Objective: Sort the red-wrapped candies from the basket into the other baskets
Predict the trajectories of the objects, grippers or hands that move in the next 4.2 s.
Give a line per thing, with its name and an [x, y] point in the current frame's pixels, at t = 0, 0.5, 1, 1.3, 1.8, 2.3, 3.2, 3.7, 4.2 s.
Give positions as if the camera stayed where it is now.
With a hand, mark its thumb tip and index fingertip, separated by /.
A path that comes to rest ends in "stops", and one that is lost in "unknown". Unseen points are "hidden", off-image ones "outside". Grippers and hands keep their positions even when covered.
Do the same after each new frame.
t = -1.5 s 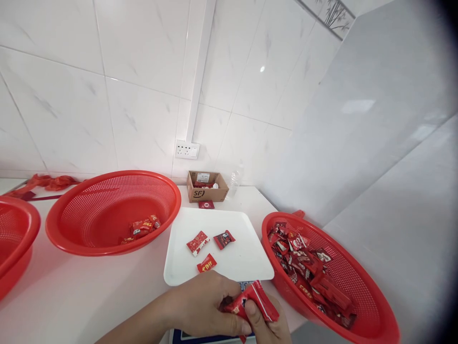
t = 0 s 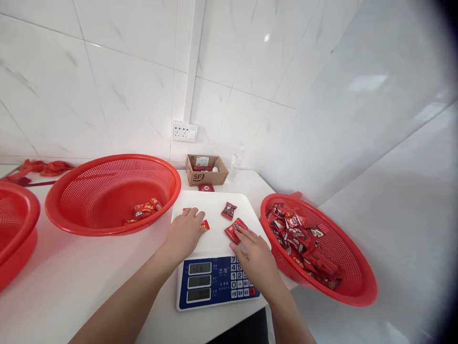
large red candy packet: [236, 230] [229, 228] [228, 234] [230, 230] [228, 232] [228, 232] [227, 234] [218, 241] [211, 238]
dark red and black candy: [229, 210] [223, 208] [219, 225] [221, 222] [225, 217] [225, 217] [235, 220] [226, 224] [217, 227]
left hand: [204, 225]/[205, 219] [220, 238]/[218, 210] [231, 238]/[220, 210] [234, 241]/[228, 211] [215, 233]/[214, 221] [216, 232]/[214, 221] [236, 249]/[233, 216] [211, 235]/[215, 222] [208, 227]/[213, 218]
right hand: [232, 242]/[231, 230] [232, 219]/[224, 206] [243, 240]/[237, 226] [260, 283]/[250, 264] [270, 327]/[259, 305] [267, 332]/[256, 308] [256, 276]/[247, 260] [222, 233]/[217, 216] [214, 230]/[217, 221]

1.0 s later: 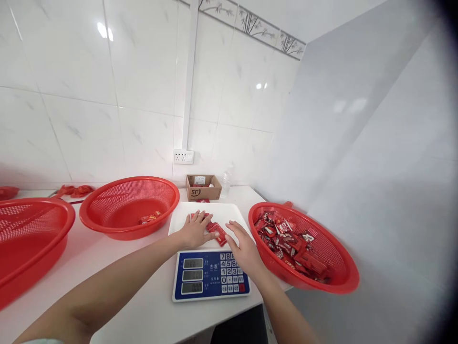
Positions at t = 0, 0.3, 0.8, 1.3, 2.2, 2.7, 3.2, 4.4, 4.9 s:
large red candy packet: [218, 234] [220, 232] [219, 233] [219, 233] [217, 234] [211, 241] [203, 237] [202, 230] hidden
dark red and black candy: [210, 226] [212, 224] [215, 220] [215, 220] [223, 221] [216, 224] [208, 228] [215, 235] [216, 235]
left hand: [219, 235]/[212, 216] [223, 239]/[218, 216] [207, 233]/[206, 224] [208, 232]/[207, 225] [223, 245]/[222, 219] [202, 232]/[207, 224] [200, 226]/[205, 220] [193, 229]/[203, 231] [214, 245]/[218, 236]
right hand: [227, 234]/[224, 225] [240, 267]/[235, 255] [250, 305]/[242, 288] [247, 308]/[239, 290] [234, 257]/[227, 245] [213, 233]/[209, 220] [205, 229]/[209, 224] [218, 238]/[207, 231] [221, 228]/[211, 223]

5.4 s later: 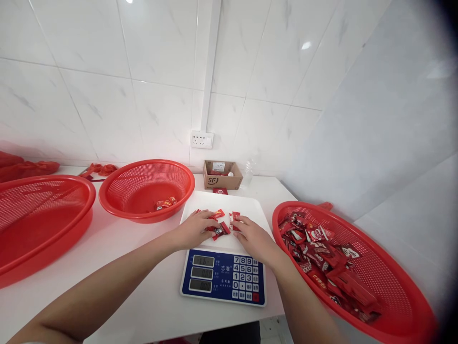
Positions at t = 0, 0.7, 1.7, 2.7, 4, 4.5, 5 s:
red and white candy: [235, 220] hidden [233, 227] hidden [228, 220] [228, 236] [216, 235]
dark red and black candy: [221, 230] [219, 231] [218, 218] hidden [225, 231] [219, 220] [215, 218]
red candy with yellow lettering: [218, 214] hidden hidden [231, 231] hidden hidden hidden
left hand: [213, 233]/[221, 230] [219, 239]/[221, 235] [216, 224]/[219, 219] [217, 227]/[219, 216] [220, 233]/[225, 225] [214, 222]/[220, 216] [208, 221]/[215, 214]
right hand: [235, 232]/[229, 223] [227, 223]/[214, 213] [237, 221]/[233, 214] [233, 219]/[230, 214] [236, 222]/[229, 216] [233, 239]/[221, 234] [222, 239]/[212, 232]

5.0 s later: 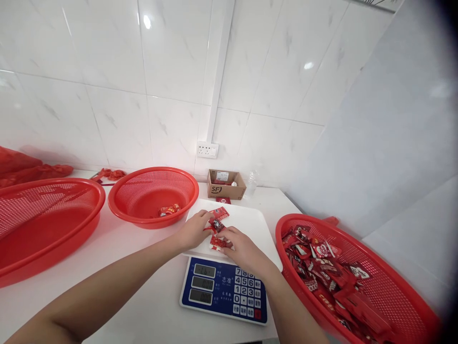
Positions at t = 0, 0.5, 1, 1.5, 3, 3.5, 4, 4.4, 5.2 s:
large red candy packet: [219, 214] [215, 215] [234, 224] [230, 230] [221, 246] [218, 244] [219, 235] [221, 227] [223, 232]
red and white candy: [218, 244] [218, 240] [212, 225] hidden hidden hidden hidden hidden hidden
dark red and black candy: [218, 226] [225, 231] [232, 234] [228, 248] hidden hidden hidden hidden hidden
red candy with yellow lettering: hidden hidden hidden hidden [203, 218] [217, 227] [233, 239] [228, 240] hidden
left hand: [211, 229]/[218, 222] [219, 245]/[220, 237] [212, 226]/[212, 224] [228, 243]/[225, 223] [221, 256]/[228, 237] [216, 254]/[223, 234] [212, 241]/[218, 224] [220, 234]/[223, 216] [232, 240]/[230, 219]
right hand: [224, 248]/[214, 241] [216, 221]/[210, 215] [231, 227]/[232, 225] [233, 234]/[226, 228] [217, 221]/[210, 223] [221, 220]/[212, 216] [232, 241]/[228, 237] [228, 245]/[222, 227] [246, 250]/[240, 239]

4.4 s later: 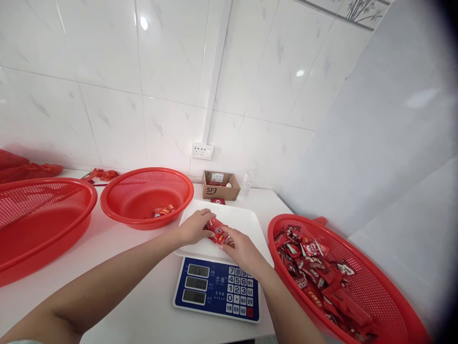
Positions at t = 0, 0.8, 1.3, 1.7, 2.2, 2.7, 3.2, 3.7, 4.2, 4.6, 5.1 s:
large red candy packet: [215, 227] [217, 232] [218, 235] [217, 232] [216, 222] [209, 221] [203, 217] [207, 217] hidden hidden hidden
red and white candy: hidden hidden [227, 227] [227, 227] [227, 218] [226, 219] [230, 217] [232, 235] [227, 236] [222, 237] [224, 238]
left hand: [214, 234]/[217, 217] [226, 239]/[224, 219] [220, 248]/[226, 210] [217, 243]/[224, 214] [218, 225]/[219, 214] [209, 215]/[210, 211] [235, 234]/[231, 218] [231, 241]/[230, 235] [225, 247]/[227, 225] [225, 245]/[224, 223] [226, 247]/[228, 228]
right hand: [222, 245]/[216, 227] [239, 249]/[234, 239] [237, 253]/[232, 242] [235, 253]/[230, 243] [236, 254]/[231, 244] [236, 255]/[231, 245] [236, 254]/[230, 246] [235, 254]/[230, 243] [228, 247]/[224, 233] [229, 248]/[221, 236] [225, 246]/[218, 235]

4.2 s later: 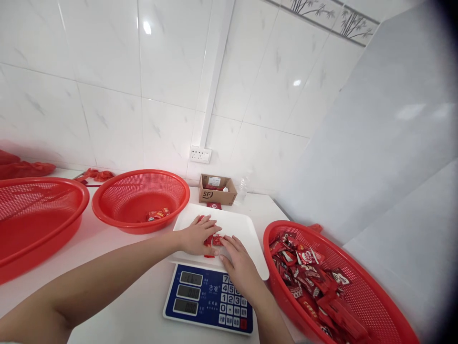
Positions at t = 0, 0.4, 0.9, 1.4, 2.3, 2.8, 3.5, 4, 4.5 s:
small red candy: hidden hidden hidden hidden hidden hidden hidden [269, 242] [222, 230]
left hand: [220, 253]/[222, 230] [219, 252]/[219, 228] [221, 254]/[224, 234] [206, 235]/[210, 220] [162, 242]/[167, 234] [164, 244]/[173, 238] [161, 241]/[169, 237] stops
right hand: [223, 254]/[219, 239] [223, 255]/[216, 242] [219, 253]/[213, 241] [283, 266]/[275, 251] [283, 268]/[273, 271] unknown

